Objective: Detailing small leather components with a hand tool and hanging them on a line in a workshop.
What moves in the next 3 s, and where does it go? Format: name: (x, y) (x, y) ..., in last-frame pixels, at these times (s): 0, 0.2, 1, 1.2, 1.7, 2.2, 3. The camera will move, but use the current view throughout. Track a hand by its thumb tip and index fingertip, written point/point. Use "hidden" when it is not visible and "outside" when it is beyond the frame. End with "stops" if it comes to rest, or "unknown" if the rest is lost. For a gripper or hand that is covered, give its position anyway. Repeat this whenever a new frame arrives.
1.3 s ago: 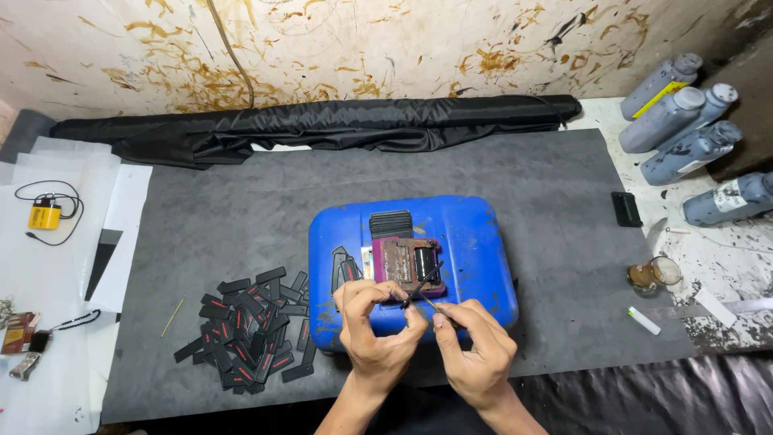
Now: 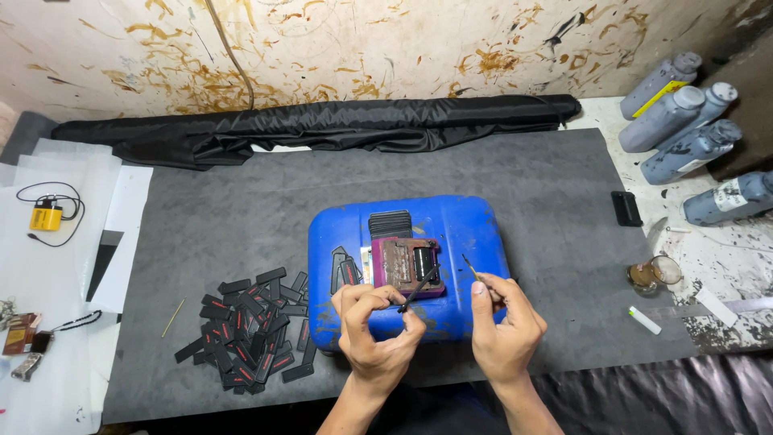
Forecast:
black leather tag with red lettering: (420, 288) (421, 286) (431, 316) (429, 313) (427, 306) (398, 274) (380, 269)
thin applicator stick: (476, 273) (457, 299) (467, 289) (440, 290) (444, 305) (476, 269) (448, 257)
left hand: (398, 307)/(386, 307) (399, 305)/(388, 305) (407, 309)/(392, 275) (410, 306)/(394, 267) (409, 301)/(396, 259) (379, 276)/(357, 248) (363, 283)/(341, 269)
right hand: (480, 285)/(478, 278) (458, 302)/(456, 296) (472, 289)/(464, 285) (448, 288)/(438, 288) (452, 297)/(442, 298) (476, 273)/(472, 269) (456, 265)/(460, 250)

